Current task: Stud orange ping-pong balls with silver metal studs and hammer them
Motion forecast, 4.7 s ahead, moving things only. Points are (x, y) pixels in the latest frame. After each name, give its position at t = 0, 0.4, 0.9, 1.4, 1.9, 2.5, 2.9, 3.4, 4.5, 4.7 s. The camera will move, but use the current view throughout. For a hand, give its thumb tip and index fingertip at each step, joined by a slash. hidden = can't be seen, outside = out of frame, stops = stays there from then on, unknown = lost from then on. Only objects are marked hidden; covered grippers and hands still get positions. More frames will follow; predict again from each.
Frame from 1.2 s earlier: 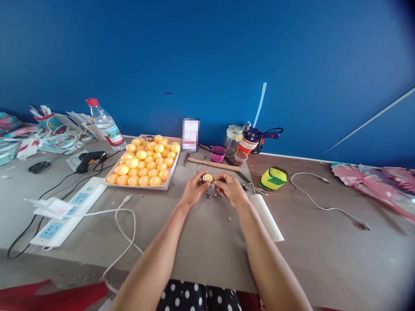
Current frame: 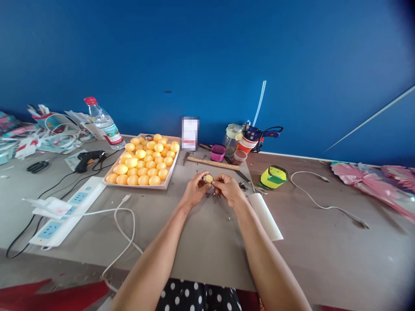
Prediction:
orange ping-pong ball with silver studs: (208, 179) (198, 172) (197, 171) (199, 172) (203, 174) (206, 175) (207, 175) (208, 177) (202, 172) (203, 172)
pile of small silver metal studs: (213, 194) (213, 194) (202, 188) (211, 193) stops
left hand: (213, 185)/(210, 174) (202, 174)/(199, 168) (201, 173)/(196, 168) (203, 174)/(199, 169) (206, 177)/(203, 169) (207, 178)/(206, 169) (208, 179)/(207, 169) (209, 181)/(209, 170) (203, 176)/(201, 167) (204, 175)/(202, 167)
right hand: (210, 182)/(216, 182) (219, 180)/(218, 177) (207, 186)/(203, 183) (216, 181)/(216, 180) (216, 175)/(216, 172) (213, 177)/(214, 176) (212, 179)/(213, 179) (213, 181)/(213, 182) (222, 182)/(219, 177) (220, 181)/(218, 180)

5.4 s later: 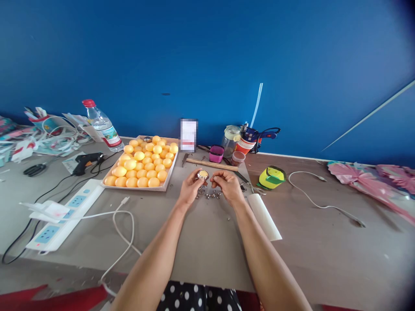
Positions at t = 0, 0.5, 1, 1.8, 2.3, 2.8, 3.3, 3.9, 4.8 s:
orange ping-pong ball with silver studs: (203, 175) (207, 177) (207, 179) (207, 180) (206, 180) (202, 177) (192, 172) (194, 173) (205, 178)
pile of small silver metal studs: (210, 194) (210, 194) (210, 194) (210, 194) (210, 194) (210, 194) (201, 188) (210, 195) (210, 195)
left hand: (205, 179)/(203, 170) (206, 182)/(207, 172) (207, 183)/(208, 173) (208, 183)/(208, 175) (208, 183)/(208, 175) (207, 181)/(205, 171) (197, 173)/(193, 166) (199, 174)/(195, 168) (208, 182)/(206, 171)
right hand: (214, 177)/(214, 175) (212, 180)/(213, 180) (214, 181)/(212, 183) (213, 181)/(213, 181) (210, 182)/(212, 182) (219, 185)/(218, 179) (207, 186)/(203, 175) (217, 181)/(212, 181) (212, 180)/(211, 180)

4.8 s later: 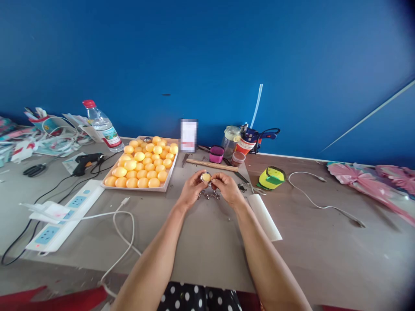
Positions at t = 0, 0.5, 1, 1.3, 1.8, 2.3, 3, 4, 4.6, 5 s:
right hand: (212, 180)/(211, 180) (213, 183)/(212, 183) (213, 184)/(216, 183) (220, 178)/(218, 175) (223, 188)/(218, 184) (225, 190)/(222, 190) (219, 176)/(218, 175) (213, 183)/(212, 181) stops

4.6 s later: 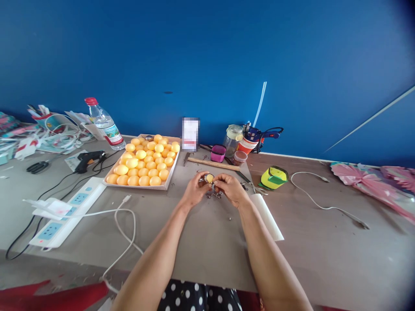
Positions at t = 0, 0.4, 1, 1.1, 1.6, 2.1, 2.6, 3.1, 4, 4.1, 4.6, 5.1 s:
orange ping-pong ball with silver studs: (209, 179) (209, 179) (202, 172) (201, 173) (203, 173) (208, 176) (209, 177) (210, 180) (203, 172) (203, 173) (209, 177) (209, 177)
left hand: (214, 185)/(210, 174) (213, 185)/(210, 175) (206, 177)/(202, 168) (205, 176)/(201, 168) (206, 177)/(203, 169) (209, 181)/(208, 171) (210, 182)/(210, 172) (215, 186)/(213, 175) (204, 177)/(204, 169) (204, 177)/(204, 169) (209, 181)/(207, 170) (209, 181)/(209, 172)

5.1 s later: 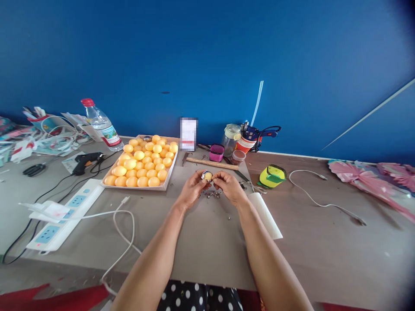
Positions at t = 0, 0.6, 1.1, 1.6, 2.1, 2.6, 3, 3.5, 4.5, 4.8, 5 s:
orange ping-pong ball with silver studs: (207, 177) (208, 178) (200, 172) (202, 174) (203, 174) (203, 174) (207, 176) (209, 179) stops
left hand: (207, 180)/(207, 172) (208, 181)/(209, 173) (203, 177)/(201, 165) (206, 179)/(202, 167) (207, 178)/(203, 171) (205, 177)/(204, 171) (208, 179)/(207, 172) (210, 182)/(210, 173) stops
right hand: (214, 180)/(213, 180) (213, 180)/(216, 180) (214, 195)/(208, 191) (216, 182)/(213, 182) (216, 183)/(211, 184) (217, 177)/(214, 175) (216, 177)/(216, 178) (214, 180)/(214, 181) (218, 181)/(218, 182) (215, 183)/(216, 183) (214, 181)/(216, 179)

